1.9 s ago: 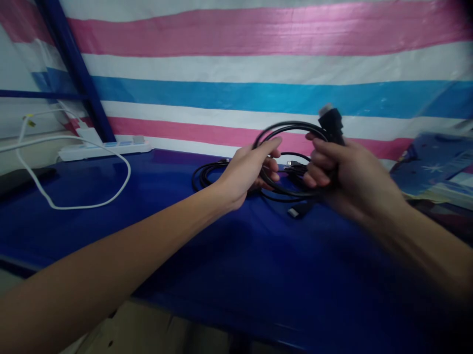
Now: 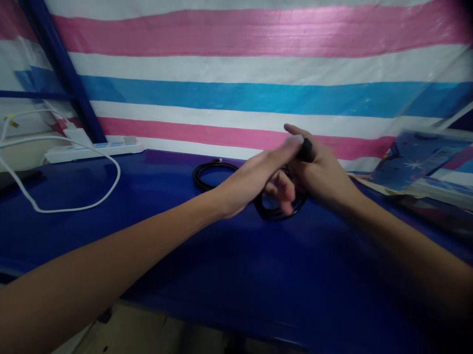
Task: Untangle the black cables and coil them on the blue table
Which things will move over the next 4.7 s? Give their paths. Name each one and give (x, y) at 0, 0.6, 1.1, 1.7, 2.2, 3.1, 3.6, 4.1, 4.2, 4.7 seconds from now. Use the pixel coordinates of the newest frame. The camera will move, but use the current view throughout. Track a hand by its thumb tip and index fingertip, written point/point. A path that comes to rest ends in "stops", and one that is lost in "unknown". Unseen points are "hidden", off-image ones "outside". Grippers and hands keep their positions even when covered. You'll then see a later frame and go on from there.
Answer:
black HDMI cable: (282, 189) (310, 167) (277, 165) (272, 179) (268, 197) (271, 170) (277, 172) (317, 143) (314, 155) (307, 170)
left hand: (299, 148)/(299, 170) (255, 138)/(258, 149) (304, 163)/(309, 179) (285, 171)/(262, 188) (305, 203)/(283, 224) (274, 151)/(281, 159) (271, 164)/(277, 169) (299, 146)/(301, 142) (299, 153)/(299, 148) (299, 160)/(283, 149)
right hand: (286, 160)/(281, 131) (299, 142)/(297, 143) (271, 166)/(275, 176) (270, 162)/(283, 180) (270, 171)/(270, 179) (285, 163)/(277, 163) (289, 159)/(281, 157) (331, 141)/(338, 133) (329, 153)/(328, 144) (328, 175)/(329, 172)

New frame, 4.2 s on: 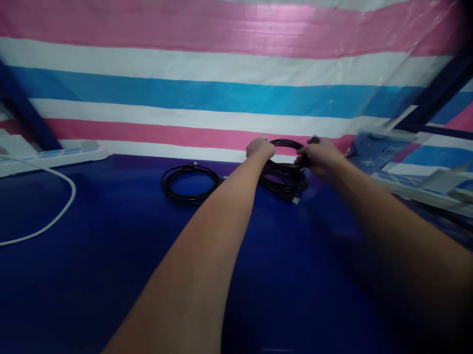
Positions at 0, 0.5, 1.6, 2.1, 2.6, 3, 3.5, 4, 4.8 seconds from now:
black HDMI cable: (287, 154) (284, 169) (289, 175) (291, 176) (290, 175) (279, 174) stops
black HDMI cable: (191, 184) (191, 184) (191, 184) (191, 184) (191, 184) (191, 184) (194, 180) (173, 178) (200, 169)
left hand: (271, 155)/(271, 149) (271, 162)/(257, 150) (278, 177)/(284, 166) (278, 175)/(288, 175) (293, 162)/(297, 158) (227, 173)/(224, 168) (214, 203)/(206, 199) (193, 176)/(184, 182) (181, 132)/(169, 153)
right hand: (297, 155)/(296, 146) (297, 176)/(299, 172) (304, 178)/(294, 173) (302, 176)/(294, 175) (301, 162)/(296, 157) (294, 162)/(288, 163) (289, 158)/(289, 162) (264, 158)/(262, 163) (218, 206)/(216, 201)

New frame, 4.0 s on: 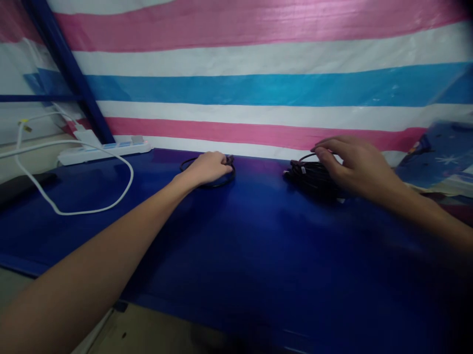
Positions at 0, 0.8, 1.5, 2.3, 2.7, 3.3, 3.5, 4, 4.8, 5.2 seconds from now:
black HDMI cable: (211, 170) (243, 159) (233, 170) (261, 180) (261, 181) (280, 181) (290, 179) (269, 183) (285, 199) (293, 201)
left hand: (233, 168)/(223, 173) (232, 122)/(220, 142) (232, 140)/(236, 126) (271, 150)/(267, 149) (261, 142)/(244, 161) (270, 169)/(279, 181) (273, 154)/(283, 181) (269, 151)/(275, 145) (282, 188)/(292, 169) (296, 180)/(302, 164)
right hand: (317, 150)/(310, 156) (265, 197)/(259, 193) (271, 199)/(254, 190) (298, 152)/(288, 154) (292, 160)/(277, 151) (266, 185)/(258, 168) (303, 147)/(278, 147) (283, 158)/(272, 165) (286, 171)/(285, 171) (292, 170)/(294, 175)

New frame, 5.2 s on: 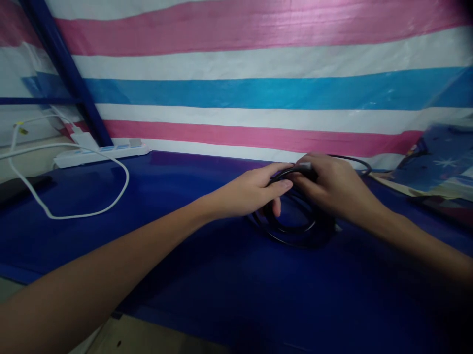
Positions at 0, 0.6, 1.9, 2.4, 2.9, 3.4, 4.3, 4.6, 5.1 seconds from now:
black HDMI cable: (290, 205) (278, 196) (284, 186) (287, 185) (287, 197) (299, 175) (302, 158) (295, 170) (289, 175)
left hand: (293, 183)/(299, 167) (268, 154)/(269, 172) (259, 141)/(259, 159) (309, 157)/(305, 151) (300, 186)/(299, 172) (280, 165)/(284, 137) (291, 151)/(298, 164) (357, 197)/(314, 229) (290, 118)/(297, 175)
right hand: (289, 173)/(291, 178) (272, 181)/(276, 176) (305, 144)/(310, 165) (294, 166)/(301, 134) (299, 175)/(283, 162) (310, 145)/(316, 153) (320, 138)/(325, 145) (292, 169)/(289, 152) (294, 161)/(299, 130)

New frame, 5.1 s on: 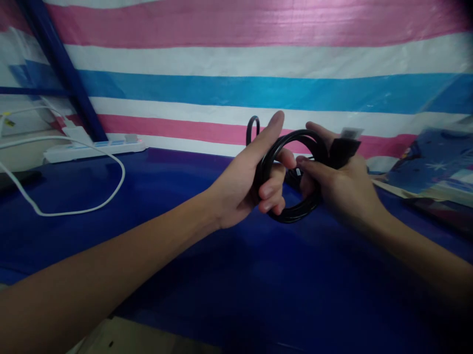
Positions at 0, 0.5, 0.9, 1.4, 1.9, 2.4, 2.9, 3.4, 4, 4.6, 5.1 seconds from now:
black HDMI cable: (290, 174) (294, 178) (285, 173) (374, 124) (296, 171) (299, 162) (278, 182) (294, 197) (281, 195) (268, 172) (293, 200)
left hand: (294, 114)/(300, 173) (313, 204)/(308, 198) (297, 155)/(289, 147) (264, 201)/(256, 175) (330, 166)/(292, 203) (296, 152)/(246, 172) (279, 185)/(246, 194) (300, 185)/(279, 194) (271, 183)/(262, 186) (255, 138)/(240, 160) (297, 156)/(265, 199)
right hand: (295, 160)/(300, 129) (301, 167)/(296, 135) (298, 151)/(302, 162) (365, 117)/(374, 129) (299, 154)/(300, 173) (322, 142)/(356, 190) (276, 183)/(284, 207) (297, 175)/(292, 176) (277, 199)/(272, 181) (283, 174)/(275, 165) (298, 172)/(308, 204)

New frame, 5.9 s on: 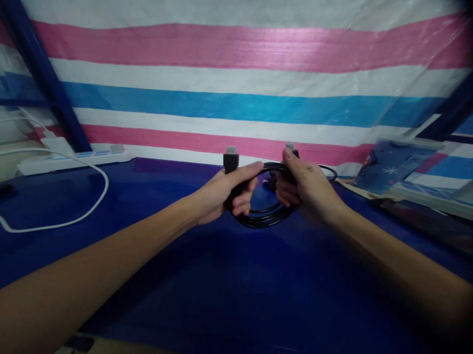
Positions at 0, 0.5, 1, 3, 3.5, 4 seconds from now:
black HDMI cable: (262, 193) (248, 185) (153, 167) (150, 179) (155, 176) (145, 172)
left hand: (267, 167)/(255, 196) (247, 169)/(231, 173) (155, 167)/(139, 157) (191, 164)/(197, 157) (189, 174)/(192, 166) (194, 176)/(198, 167)
right hand: (282, 148)/(288, 183) (261, 161)/(274, 183) (165, 161)/(176, 153) unknown

